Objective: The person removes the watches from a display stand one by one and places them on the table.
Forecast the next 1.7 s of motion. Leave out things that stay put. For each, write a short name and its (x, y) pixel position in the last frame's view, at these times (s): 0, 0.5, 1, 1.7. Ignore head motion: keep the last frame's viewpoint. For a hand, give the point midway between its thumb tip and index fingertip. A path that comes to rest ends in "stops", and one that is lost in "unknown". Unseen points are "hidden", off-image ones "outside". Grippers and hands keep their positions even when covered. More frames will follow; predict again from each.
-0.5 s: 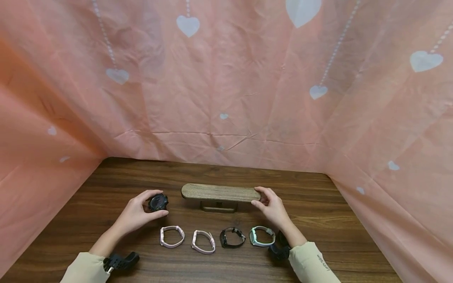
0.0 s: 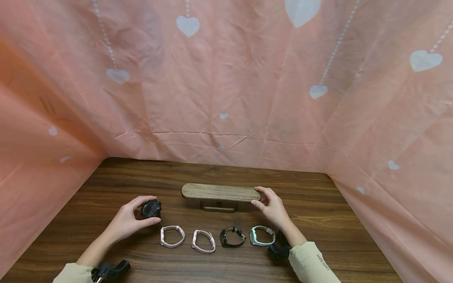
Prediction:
black round-faced watch: (151, 209) (148, 220) (149, 228) (143, 231)
left hand: (162, 208) (158, 219) (159, 227) (146, 229)

